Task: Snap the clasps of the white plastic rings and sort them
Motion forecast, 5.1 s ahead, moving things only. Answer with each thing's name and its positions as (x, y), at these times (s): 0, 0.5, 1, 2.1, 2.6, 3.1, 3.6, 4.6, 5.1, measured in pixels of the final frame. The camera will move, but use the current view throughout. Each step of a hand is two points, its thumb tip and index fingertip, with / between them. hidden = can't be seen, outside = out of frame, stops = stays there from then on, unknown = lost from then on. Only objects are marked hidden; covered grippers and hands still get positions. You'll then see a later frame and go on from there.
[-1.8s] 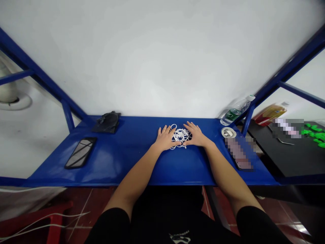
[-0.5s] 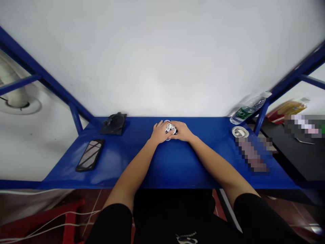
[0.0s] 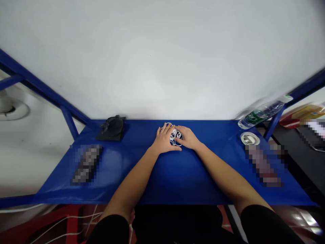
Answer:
white plastic ring: hidden hidden hidden (170, 141) (183, 144) (188, 148) (187, 153) (192, 146) (215, 151)
left hand: (180, 148)/(175, 125) (179, 142)/(175, 126) (175, 140)/(170, 128) (170, 150)/(166, 145) (182, 143)/(182, 139) (187, 148)/(186, 148) (185, 147)/(185, 149) (161, 137)/(161, 132) (163, 133)/(164, 132)
right hand: (174, 139)/(172, 127) (177, 134)/(175, 125) (188, 126)/(187, 122) (183, 149)/(180, 148) (186, 146)/(184, 145) (191, 148)/(188, 147) (189, 148)/(186, 147) (193, 143)/(188, 137) (197, 139)/(194, 139)

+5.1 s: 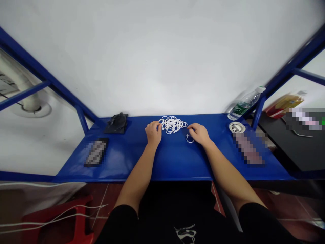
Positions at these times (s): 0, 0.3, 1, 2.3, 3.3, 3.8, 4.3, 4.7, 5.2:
white plastic ring: (161, 123) (172, 135) (177, 136) (184, 136) (198, 134) (198, 134) (198, 134) (198, 134) hidden
white plastic ring: hidden hidden hidden (163, 130) (175, 133) (177, 137) (179, 138) (180, 137) (187, 130)
left hand: (160, 125)/(161, 125) (174, 130)/(173, 130) (176, 134)/(178, 133) (163, 130)/(164, 130) (177, 134)/(177, 137) (175, 133)/(173, 129) (177, 136)/(175, 138) (179, 138)/(177, 139) (171, 131)/(167, 124)
right hand: (190, 130)/(187, 129) (180, 136)/(176, 132) (178, 134)/(178, 137) (183, 138)/(181, 137) (178, 137)/(177, 135) (180, 135)/(178, 136) (182, 136)/(178, 137) (183, 137)/(179, 137) (190, 131)/(183, 128)

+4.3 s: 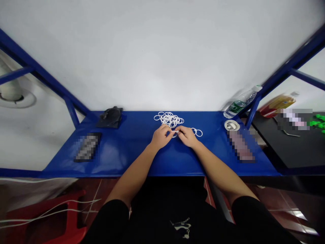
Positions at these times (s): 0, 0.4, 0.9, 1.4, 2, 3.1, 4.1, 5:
white plastic ring: (175, 134) (176, 133) (183, 126) (187, 130) hidden hidden hidden hidden
white plastic ring: hidden hidden hidden (165, 127) (175, 131) (183, 124) (191, 145) hidden
white plastic ring: hidden hidden hidden hidden hidden hidden (166, 127) (176, 129)
left hand: (173, 131)/(171, 134) (174, 133)/(172, 135) (167, 127)/(163, 119) (165, 124)/(164, 118) (174, 131)/(174, 130) (168, 129)/(167, 124) (170, 128)/(168, 127) (174, 129)/(174, 135)
right hand: (178, 132)/(174, 132) (179, 132)/(175, 133) (186, 127)/(180, 124) (187, 124)/(183, 120) (179, 130)/(174, 129) (187, 127)/(181, 123) (185, 136)/(187, 140) (175, 134)/(174, 126)

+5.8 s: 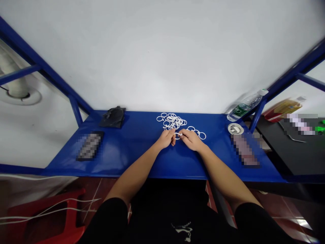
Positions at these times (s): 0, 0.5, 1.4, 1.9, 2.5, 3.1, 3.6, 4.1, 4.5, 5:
white plastic ring: (178, 136) (179, 137) (185, 134) (179, 145) (185, 138) hidden hidden hidden hidden hidden
white plastic ring: hidden hidden hidden hidden (172, 127) (181, 134) (182, 136) (186, 135) stops
white plastic ring: hidden hidden hidden hidden hidden hidden hidden hidden (169, 126) (183, 130)
left hand: (176, 127)/(174, 139) (178, 129)/(176, 140) (170, 131)/(169, 129) (169, 128)/(169, 128) (174, 131)/(174, 132) (181, 139)/(182, 139) (181, 139)/(182, 139) (175, 131)/(175, 129) (171, 130)/(172, 129) (180, 137)/(183, 136)
right hand: (181, 135)/(179, 138) (183, 137)/(180, 139) (192, 130)/(185, 130) (175, 144)/(174, 136) (180, 136)/(185, 136) (182, 132)/(179, 129) (184, 136)/(182, 137) (188, 133)/(183, 133) (186, 130)/(181, 128) (183, 131)/(180, 127)

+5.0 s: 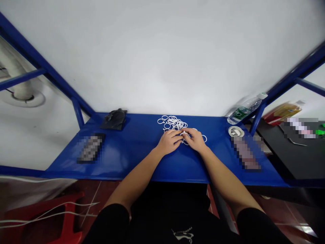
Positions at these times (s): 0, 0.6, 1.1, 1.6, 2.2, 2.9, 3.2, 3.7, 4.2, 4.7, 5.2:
pile of white plastic rings: (173, 123) (171, 122) (164, 123) (160, 124) stops
white plastic ring: (183, 134) (197, 122) (192, 129) (183, 124) (178, 132) (179, 132) (178, 133) (179, 133) (188, 133) (187, 135) hidden
left hand: (181, 140)/(184, 139) (186, 132)/(189, 127) (173, 129)/(174, 130) (179, 124)/(179, 124) (175, 131)/(176, 133) (176, 131)/(176, 133) (176, 131)/(176, 133) (178, 131)/(176, 133) (165, 127)/(164, 124) (164, 127)/(165, 125) (169, 124)/(169, 125)
right hand: (184, 134)/(180, 130) (198, 121)/(195, 115) (192, 126)/(190, 122) (184, 122)/(181, 117) (179, 132)/(176, 126) (181, 132)/(175, 129) (181, 133)/(177, 134) (182, 134)/(177, 133) (188, 133)/(185, 135) (186, 134)/(186, 136) (178, 135)/(177, 134)

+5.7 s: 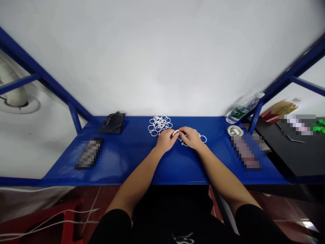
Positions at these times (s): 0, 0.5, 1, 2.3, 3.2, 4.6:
white plastic ring: (176, 133) (173, 132) (174, 134) (180, 136) (184, 132) (186, 131)
white plastic ring: hidden hidden hidden hidden (155, 129) (177, 136)
left hand: (177, 133)/(177, 135) (175, 131)/(175, 132) (174, 130)/(176, 133) (180, 136)/(180, 139) (156, 128)/(156, 126) (176, 133)/(175, 135)
right hand: (179, 132)/(177, 133) (207, 124)/(207, 118) (189, 126)/(189, 129) (183, 135)/(180, 138) (187, 133)/(181, 130) (181, 136)/(174, 132)

